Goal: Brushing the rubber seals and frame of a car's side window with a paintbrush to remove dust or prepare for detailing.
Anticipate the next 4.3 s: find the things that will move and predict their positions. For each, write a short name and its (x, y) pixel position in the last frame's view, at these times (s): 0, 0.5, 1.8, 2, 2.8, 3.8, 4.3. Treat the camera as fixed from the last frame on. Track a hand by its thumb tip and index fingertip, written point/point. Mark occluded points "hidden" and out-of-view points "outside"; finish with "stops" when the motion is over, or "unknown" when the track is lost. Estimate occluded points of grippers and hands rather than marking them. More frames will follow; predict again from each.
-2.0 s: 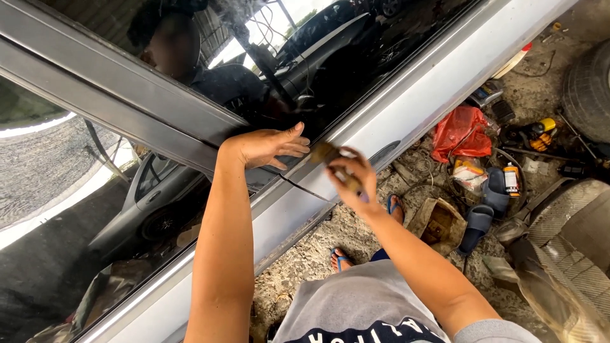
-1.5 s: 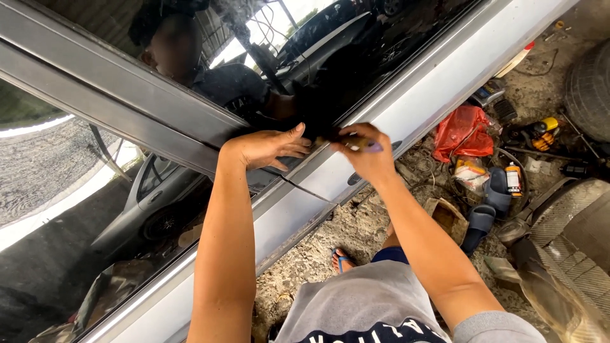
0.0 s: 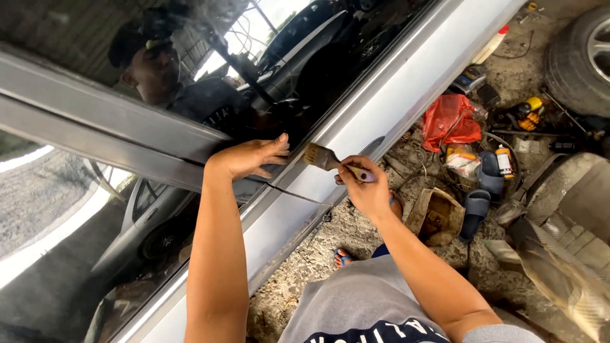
wooden-handled paintbrush: (335, 164) (332, 172) (356, 197) (317, 191) (332, 174) (339, 167) (353, 163)
left hand: (289, 130)/(289, 146) (320, 145)/(298, 146) (314, 146)/(298, 147) (311, 147)/(295, 147) stops
right hand: (338, 170)/(339, 166) (338, 183)/(343, 178) (364, 210)/(368, 204) (329, 211)/(336, 208) (340, 194)/(350, 206) (354, 198)/(357, 196) (361, 180)/(366, 203)

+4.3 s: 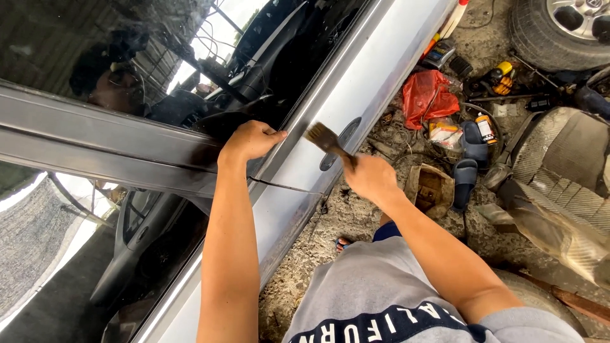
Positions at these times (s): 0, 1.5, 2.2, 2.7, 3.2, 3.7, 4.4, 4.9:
wooden-handled paintbrush: (333, 146) (336, 163) (355, 160) (339, 130) (344, 119) (359, 146) (355, 116) (368, 110)
left hand: (284, 135)/(275, 141) (284, 140)/(277, 142) (301, 140)/(299, 119) (300, 140)/(300, 120) (304, 141)/(302, 120) (324, 134)/(314, 109) (323, 128)/(320, 91) (328, 127)/(324, 89)
right hand: (343, 161)/(352, 184) (347, 175)/(358, 193) (360, 172)/(361, 166) (349, 145)/(344, 135) (354, 135)/(351, 126) (370, 158)/(368, 150) (363, 133)/(360, 121) (377, 123)/(371, 118)

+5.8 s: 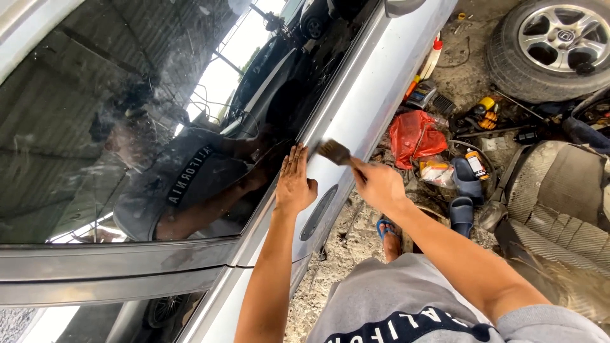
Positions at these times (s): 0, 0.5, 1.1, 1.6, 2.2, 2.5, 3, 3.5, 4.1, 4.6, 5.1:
wooden-handled paintbrush: (344, 159) (372, 195) (347, 145) (358, 134) (382, 170) (350, 118) (382, 161) (356, 115) (368, 107) (383, 144) (363, 88)
left hand: (307, 182)/(306, 148) (310, 181)/(306, 146) (313, 175)/(309, 142) (320, 161)/(318, 126) (323, 160)/(319, 124) (325, 155)/(321, 118) (327, 153)/(322, 117) (330, 143)/(325, 107) (334, 143)/(328, 106) (335, 134)/(332, 98) (339, 126)/(335, 91)
right hand: (352, 173)/(349, 163) (378, 203)/(378, 202) (358, 159)/(353, 149) (368, 148)/(363, 139) (390, 178)/(390, 175) (360, 133)/(357, 123) (391, 169)/(395, 169) (367, 130)/(361, 121) (379, 120)/(375, 112) (392, 153)/(391, 150) (375, 102)/(369, 93)

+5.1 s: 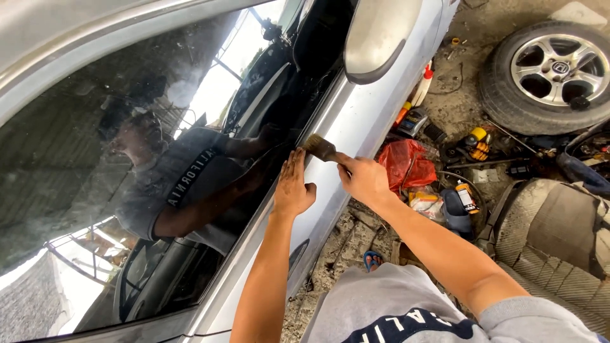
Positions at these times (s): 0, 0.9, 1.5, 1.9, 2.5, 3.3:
wooden-handled paintbrush: (329, 153) (340, 144) (361, 178) (355, 150) (360, 127) (277, 106)
left hand: (307, 188)/(303, 153) (314, 176)/(311, 142) (316, 176)/(309, 143) (319, 175)/(311, 142) (328, 160)/(323, 127) (306, 154)/(311, 146)
right hand: (341, 168)/(335, 158) (352, 157)/(346, 147) (370, 191)/(370, 186) (367, 163)/(363, 156) (369, 141)/(370, 130) (299, 135)/(302, 115)

